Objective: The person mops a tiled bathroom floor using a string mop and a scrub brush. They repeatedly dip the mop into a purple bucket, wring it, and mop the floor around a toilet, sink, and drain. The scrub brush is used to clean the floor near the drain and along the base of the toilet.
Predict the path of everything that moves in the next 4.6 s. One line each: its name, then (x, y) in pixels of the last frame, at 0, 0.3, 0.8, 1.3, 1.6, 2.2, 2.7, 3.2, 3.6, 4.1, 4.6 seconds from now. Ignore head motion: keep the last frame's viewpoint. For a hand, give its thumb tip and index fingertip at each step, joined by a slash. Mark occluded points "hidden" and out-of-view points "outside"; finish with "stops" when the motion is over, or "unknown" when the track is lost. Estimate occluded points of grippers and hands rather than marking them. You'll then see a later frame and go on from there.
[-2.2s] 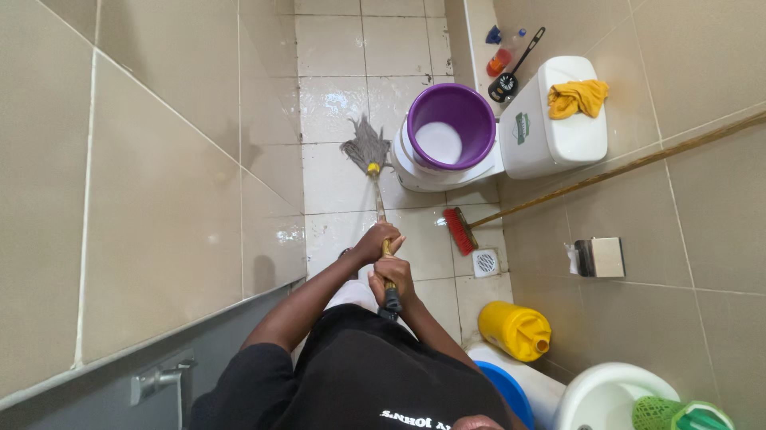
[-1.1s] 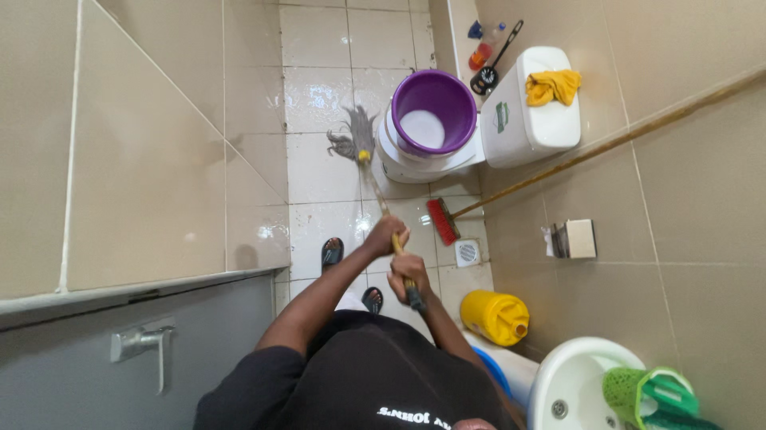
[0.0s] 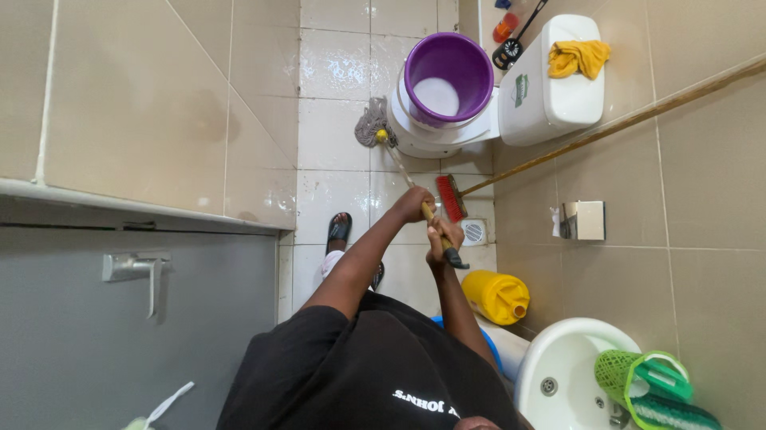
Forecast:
string mop with wooden handle: (406, 176) (381, 198) (360, 169) (335, 154) (331, 206) (345, 204) (366, 258) (359, 193) (356, 212) (342, 165) (352, 166)
left hand: (433, 211)/(424, 211) (405, 244)/(400, 245) (393, 210)/(385, 213) (372, 189)/(365, 193) (382, 240)/(373, 242) (391, 218)/(386, 215) (406, 244)/(403, 246) (394, 190)/(387, 194) (386, 193)/(382, 202) (370, 160)/(369, 167) (381, 164)/(380, 171)
right hand: (431, 229)/(442, 239) (408, 274)/(418, 282) (387, 236)/(403, 244) (367, 217)/(378, 220) (381, 269)/(399, 275) (454, 232)/(454, 247) (494, 235)/(494, 243) (465, 192)/(474, 199) (464, 175)/(475, 179) (417, 161)/(435, 163) (437, 176)/(451, 182)

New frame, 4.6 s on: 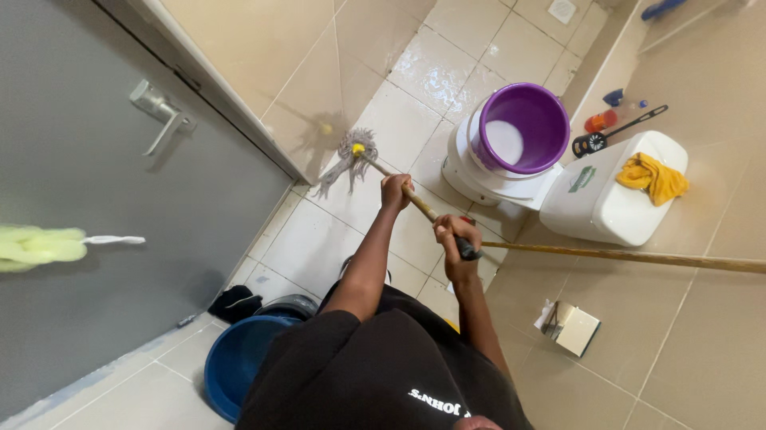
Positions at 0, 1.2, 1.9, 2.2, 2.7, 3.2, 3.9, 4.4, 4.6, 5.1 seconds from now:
string mop with wooden handle: (381, 168) (437, 198) (388, 208) (443, 216) (439, 265) (484, 239) (540, 171) (602, 165) (624, 158) (621, 138)
left hand: (413, 182)/(408, 188) (465, 225)/(459, 229) (426, 230)/(417, 236) (478, 242)/(468, 247) (473, 299)/(468, 296) (584, 341)/(582, 325) (576, 148)/(586, 124) (633, 114)/(638, 106) (657, 99)/(667, 89) (606, 105)/(615, 97)
right hand: (441, 229)/(450, 244) (482, 292)/(489, 309) (472, 319)/(482, 328) (522, 324)/(531, 337) outside (486, 312)/(500, 292) (668, 163)/(626, 175) outside outside (632, 89)/(621, 93)

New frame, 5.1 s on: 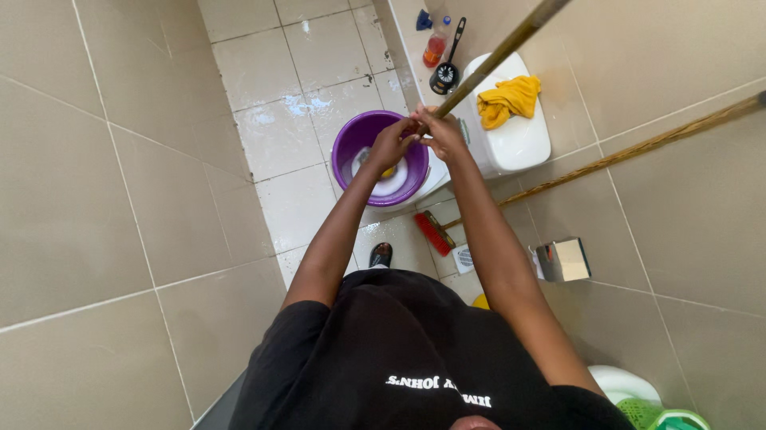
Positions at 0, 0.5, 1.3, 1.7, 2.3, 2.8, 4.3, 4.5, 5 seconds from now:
string mop with wooden handle: (458, 96) (501, 120) (481, 128) stops
long-handled red scrub brush: (569, 177) (569, 177) (584, 179) (537, 215) (405, 331) (380, 377) (380, 403) (365, 396) (359, 394)
left hand: (417, 139)/(416, 126) (456, 164)/(459, 148) (400, 229)/(390, 217) (399, 299)/(395, 292) (406, 340)/(395, 353) (379, 389)/(370, 398) (377, 419)/(370, 429) (365, 406)/(357, 414) (363, 408)/(354, 418)
right hand: (421, 107)/(418, 111) (477, 142)/(476, 138) (623, 148)/(610, 160) (513, 226)/(522, 245) outside outside outside outside outside

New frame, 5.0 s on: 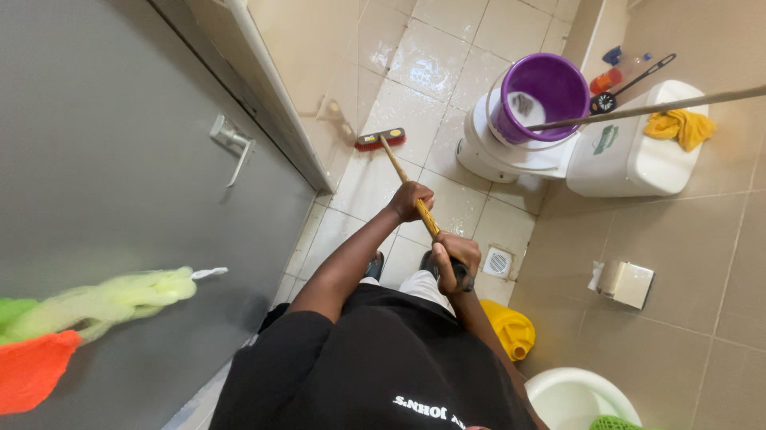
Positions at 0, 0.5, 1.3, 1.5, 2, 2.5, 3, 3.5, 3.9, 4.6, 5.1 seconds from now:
long-handled red scrub brush: (420, 205) (429, 218) (419, 205) (420, 220) (425, 219) (424, 210) (446, 197) (447, 109) (460, 137) outside outside
left hand: (436, 201)/(422, 204) (442, 214)/(429, 218) (432, 196)/(419, 200) (432, 218)/(419, 220) (436, 214)/(421, 219) (436, 203)/(424, 208) (456, 196)/(445, 199) (461, 134)/(449, 132) (465, 145)/(448, 153) outside (502, 28)/(490, 32)
right hand: (440, 248)/(442, 258) (460, 257)/(463, 269) (425, 248)/(435, 263) (444, 268)/(457, 283) (452, 268)/(468, 277) (445, 265)/(457, 275) (486, 252)/(494, 265) (456, 157)/(457, 170) (513, 155)/(521, 173) outside outside

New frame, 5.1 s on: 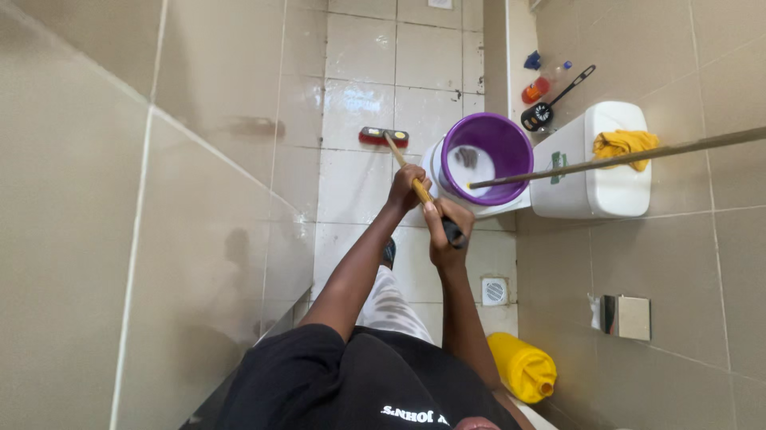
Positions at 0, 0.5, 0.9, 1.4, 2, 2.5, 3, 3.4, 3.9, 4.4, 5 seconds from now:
long-handled red scrub brush: (415, 183) (403, 376) (400, 387) (437, 427) outside outside outside outside outside (374, 412) (392, 323)
left hand: (429, 181)/(418, 186) (419, 339)/(406, 349) (412, 342)/(400, 350) (436, 370)/(427, 381) (427, 395)/(419, 404) (413, 392)/(403, 397) (397, 391)/(387, 399) (400, 397)/(389, 404) (403, 388)/(392, 396) (392, 359)/(381, 367) (403, 286)/(395, 295)
right hand: (429, 204)/(440, 226) outside outside outside outside outside outside outside outside outside (423, 425)/(442, 428)

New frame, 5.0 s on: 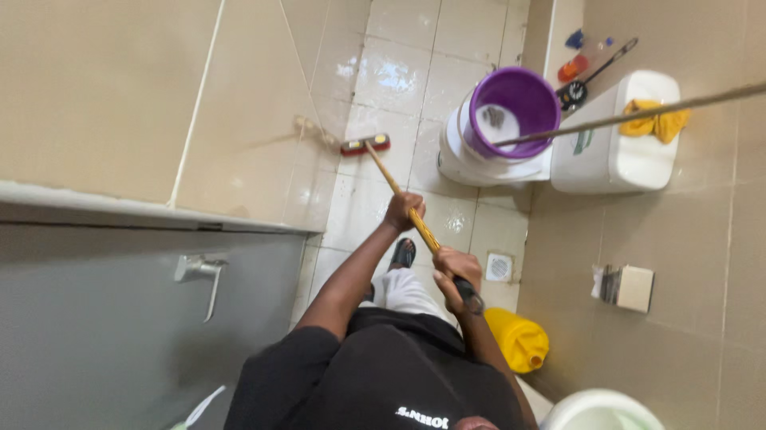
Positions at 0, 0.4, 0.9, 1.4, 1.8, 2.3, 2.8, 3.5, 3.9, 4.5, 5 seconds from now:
long-handled red scrub brush: (413, 214) (440, 134) (423, 99) (454, 40) (426, 35) (440, 25) (442, 30) (436, 35) (452, 25) (464, 14) (473, 13)
left hand: (424, 199)/(415, 207) (446, 143)/(436, 150) (430, 109)/(421, 114) (458, 67)/(448, 71) (430, 68)/(423, 66) (445, 56)/(436, 58) (445, 66)/(437, 67) (434, 71)/(429, 69) (452, 63)/(444, 61) (459, 54)/(454, 51) (474, 54)/(467, 53)
right hand: (436, 277)/(453, 282) (476, 174)/(493, 177) (441, 135)/(457, 133) (494, 30)/(512, 43) (450, 45)/(464, 55) (476, 24)/(489, 38) (485, 23)/(499, 36) (465, 34)/(478, 45) (492, 15)/(505, 28) (504, 22)/(514, 28) (524, 3)/(535, 12)

